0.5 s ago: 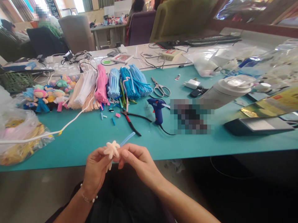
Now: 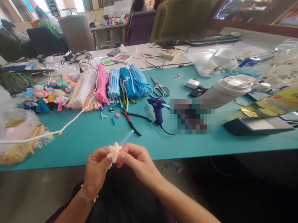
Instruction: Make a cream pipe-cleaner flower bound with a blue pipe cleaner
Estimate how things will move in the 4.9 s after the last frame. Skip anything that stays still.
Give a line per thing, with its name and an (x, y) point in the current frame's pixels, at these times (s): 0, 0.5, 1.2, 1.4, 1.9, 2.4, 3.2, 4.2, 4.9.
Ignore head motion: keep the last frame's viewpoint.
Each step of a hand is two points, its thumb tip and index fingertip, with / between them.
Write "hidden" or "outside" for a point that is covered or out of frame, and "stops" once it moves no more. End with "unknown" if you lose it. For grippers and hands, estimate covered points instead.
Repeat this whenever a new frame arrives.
cream pipe-cleaner flower with blue binding: (114, 153) (116, 154) (114, 156) (115, 158) (112, 151) (114, 152) (114, 159) (112, 164) (115, 165)
left hand: (115, 154)/(110, 155) (114, 155)/(109, 156) (113, 156)/(110, 160) (114, 156)/(110, 160) (112, 154)/(109, 152) (114, 155)/(110, 155) (114, 160)/(112, 163) (114, 162)/(111, 163) (115, 165)/(114, 166)
right hand: (118, 151)/(120, 160) (118, 150)/(122, 161) (122, 147)/(120, 156) (120, 152)/(122, 162) (122, 149)/(123, 155) (116, 154)/(120, 168) (119, 152)/(120, 165) (119, 157)/(120, 164) (123, 157)/(121, 169)

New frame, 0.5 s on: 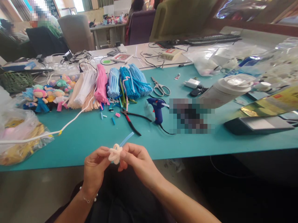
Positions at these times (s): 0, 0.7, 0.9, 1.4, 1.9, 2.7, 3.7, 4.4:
cream pipe-cleaner flower with blue binding: (115, 154) (113, 156) (114, 158) (111, 151) (113, 152) (114, 159) (112, 164) (114, 165)
left hand: (114, 155)/(109, 156) (113, 156)/(109, 160) (114, 156)/(109, 160) (111, 154)/(108, 152) (113, 155)/(110, 155) (114, 160)/(111, 163) (114, 162)/(110, 163) (114, 165)/(114, 166)
right hand: (118, 150)/(122, 161) (122, 147)/(120, 156) (119, 152)/(122, 162) (122, 149)/(123, 155) (116, 154)/(119, 168) (119, 152)/(120, 165) (119, 157)/(120, 164) (123, 157)/(121, 169)

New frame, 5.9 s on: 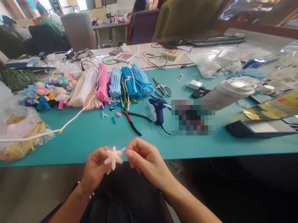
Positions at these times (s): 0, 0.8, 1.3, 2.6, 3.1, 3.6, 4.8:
left hand: (113, 161)/(108, 163) (113, 156)/(109, 158) (117, 160)/(111, 161) (121, 158)/(121, 159) (117, 154)/(116, 158) (118, 156)/(119, 159) (118, 156)/(116, 157)
right hand: (124, 149)/(126, 156) (121, 151)/(124, 159) (120, 152)/(121, 164) (119, 151)/(125, 164) (119, 155)/(117, 161) (119, 151)/(121, 162) (120, 150)/(122, 160)

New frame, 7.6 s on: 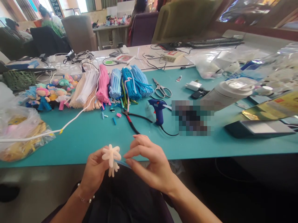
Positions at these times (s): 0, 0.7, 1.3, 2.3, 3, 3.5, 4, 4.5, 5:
cream pipe-cleaner flower with blue binding: (112, 156) (112, 161) (117, 166) (113, 163) (113, 159) (114, 157) (107, 150) (113, 147) (113, 149)
left hand: (114, 157)/(116, 156) (115, 162)/(114, 162) (116, 165)/(115, 167) (116, 161)/(116, 166) (115, 162)/(115, 157) (117, 159)/(118, 160) (109, 153)/(110, 150) (114, 150)/(115, 145) (115, 152)/(117, 149)
right hand: (126, 156)/(124, 160) (120, 161)/(122, 164) (120, 156)/(123, 164) (124, 155)/(126, 157) (121, 153)/(125, 160) (118, 160)/(119, 166) (120, 153)/(122, 159) (111, 155)/(120, 158) (116, 151)/(121, 158)

